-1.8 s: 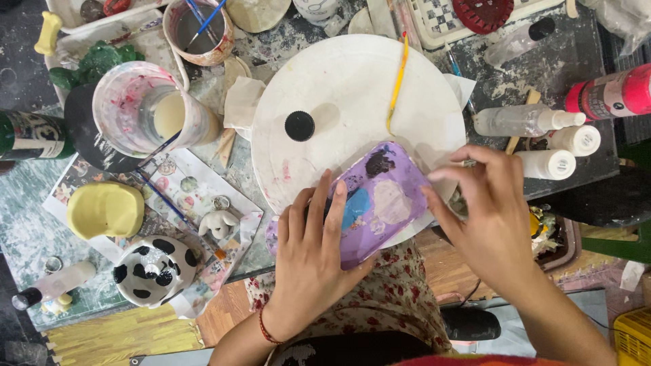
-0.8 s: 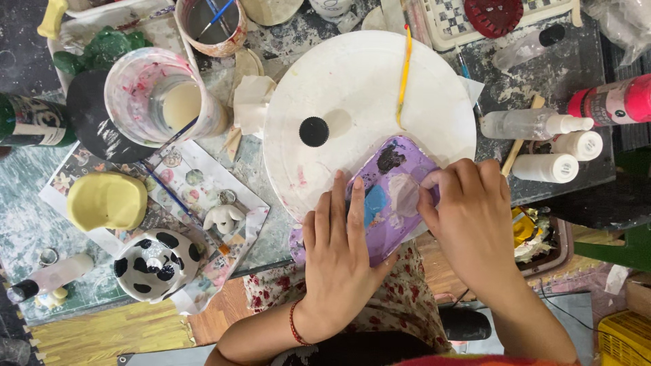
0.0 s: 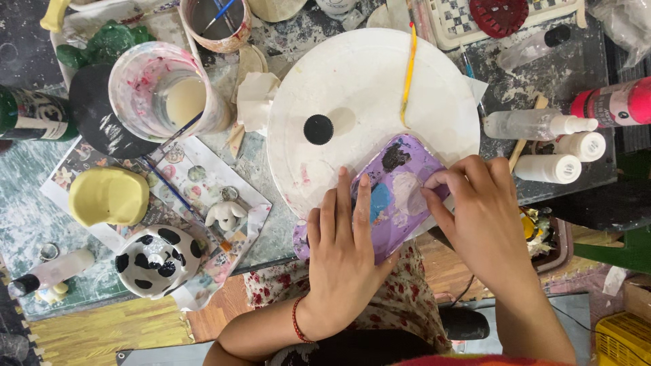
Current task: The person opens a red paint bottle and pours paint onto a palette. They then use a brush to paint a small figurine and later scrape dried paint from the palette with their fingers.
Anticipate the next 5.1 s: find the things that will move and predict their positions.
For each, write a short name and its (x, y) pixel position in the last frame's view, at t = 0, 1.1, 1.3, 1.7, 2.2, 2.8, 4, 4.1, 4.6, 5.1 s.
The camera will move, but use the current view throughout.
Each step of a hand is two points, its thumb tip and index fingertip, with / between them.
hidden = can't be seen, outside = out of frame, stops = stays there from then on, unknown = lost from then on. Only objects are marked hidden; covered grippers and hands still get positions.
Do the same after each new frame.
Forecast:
left hand: (395, 253)/(357, 179) (398, 254)/(358, 179) (399, 253)/(359, 179) (399, 254)/(359, 182) (398, 255)/(361, 182) (396, 256)/(359, 183) (398, 256)/(360, 185) (398, 256)/(360, 185) (396, 256)/(363, 187) (381, 264)/(352, 189)
right hand: (427, 194)/(433, 183) (431, 201)/(438, 188) (435, 201)/(440, 183) (434, 205)/(435, 179) (442, 206)/(451, 189) (433, 203)/(436, 186) (435, 205)/(448, 189) (433, 206)/(447, 189) (426, 211)/(435, 196) (433, 221)/(422, 199)

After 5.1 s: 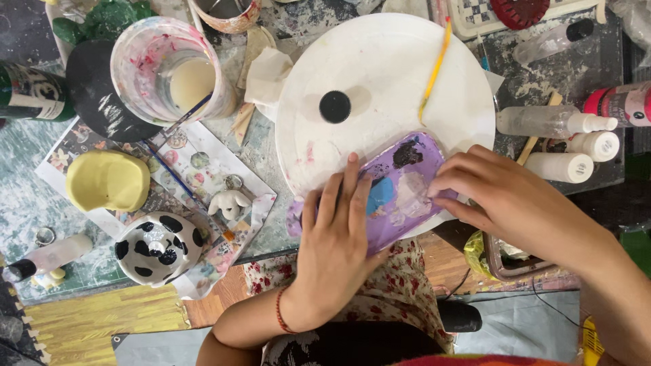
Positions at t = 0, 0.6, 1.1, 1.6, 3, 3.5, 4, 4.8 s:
purple plastic paint palette: (374, 197) (349, 193) (344, 193) stops
left hand: (386, 257)/(360, 179) (342, 248)/(344, 160) (334, 247)/(342, 163) (334, 250)/(341, 164) (333, 248)/(340, 167) stops
right hand: (440, 216)/(431, 192) (434, 227)/(398, 211) (413, 232)/(398, 214) (416, 232)/(388, 219) (392, 226)/(386, 210) (391, 238)/(377, 217) (384, 228)/(382, 213) (379, 228)/(385, 215)

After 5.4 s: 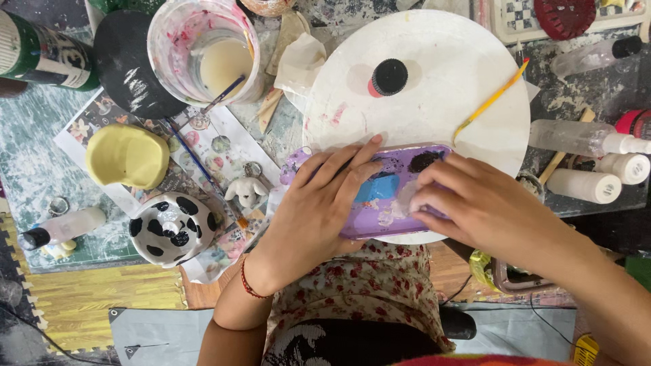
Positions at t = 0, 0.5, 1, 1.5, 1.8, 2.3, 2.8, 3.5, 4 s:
right hand: (416, 226)/(421, 207) (416, 225)/(412, 211) (411, 227)/(416, 208) (409, 223)/(414, 210) (412, 218)/(414, 205) (407, 225)/(407, 210) (421, 210)/(425, 197) (436, 213)/(439, 182) (432, 196)/(438, 181)

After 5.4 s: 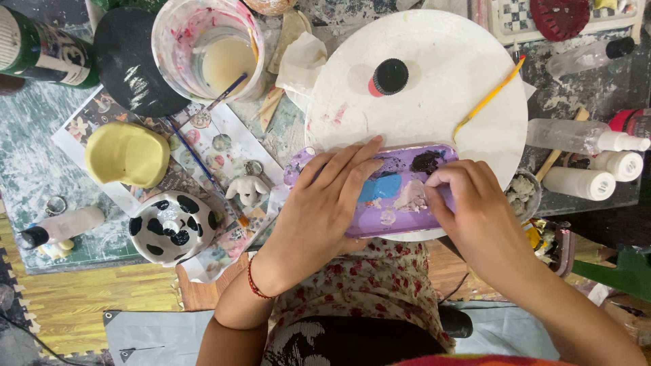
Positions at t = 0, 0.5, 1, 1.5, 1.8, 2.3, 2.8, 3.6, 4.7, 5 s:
right hand: (428, 196)/(436, 180) (423, 193)/(433, 181) (425, 200)/(438, 186) (419, 199)/(435, 185) (421, 197)/(432, 186) (425, 201)/(437, 192) (415, 199)/(426, 188) (417, 202)/(426, 185) (415, 207)/(423, 190) (416, 213)/(422, 191)

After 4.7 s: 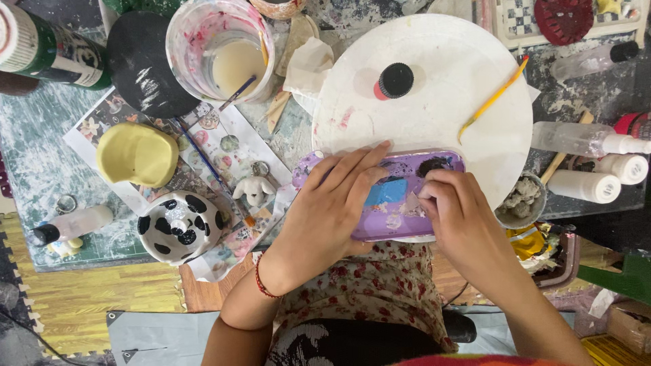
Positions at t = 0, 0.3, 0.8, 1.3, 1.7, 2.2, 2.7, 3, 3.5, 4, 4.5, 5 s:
right hand: (419, 207)/(427, 190) (420, 213)/(426, 192) (422, 210)/(430, 195) (445, 214)/(454, 193) (443, 201)/(445, 188) (440, 209)/(449, 197) (441, 209)/(450, 189) (444, 209)/(448, 193) (448, 221)/(459, 200) (441, 215)/(451, 195) (424, 224)/(433, 206) (451, 211)/(459, 197)

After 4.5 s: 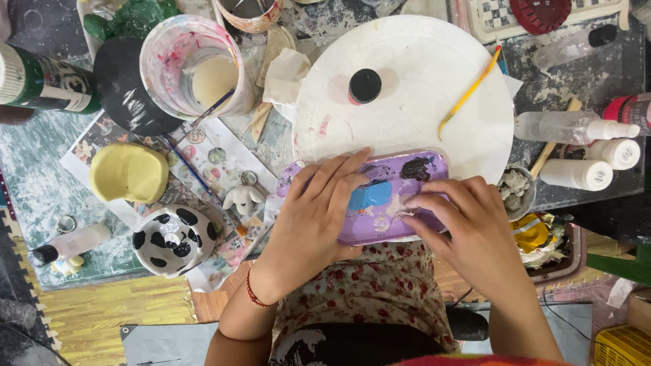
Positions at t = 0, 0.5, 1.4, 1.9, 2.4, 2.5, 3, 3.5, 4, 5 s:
purple plastic paint palette: (367, 198) (368, 198) (368, 198) (368, 199) (369, 203) (373, 211) (479, 286) (530, 264) (495, 261) (492, 249)
left hand: (357, 259)/(363, 180) (359, 258)/(363, 179) (359, 257)/(365, 181) (358, 260)/(364, 181) (358, 259)/(367, 187) (360, 266)/(372, 195) (443, 327)/(493, 276) (487, 300)/(545, 257) (467, 296)/(535, 271) (481, 269)/(504, 279)
right hand: (409, 224)/(416, 206) (434, 210)/(440, 196) (435, 233)/(423, 210) (433, 225)/(430, 200) (428, 228)/(433, 204) (429, 237)/(437, 213) (583, 303)/(600, 306) (537, 302)/(574, 277) (501, 285)/(549, 248) (494, 270)/(558, 233)

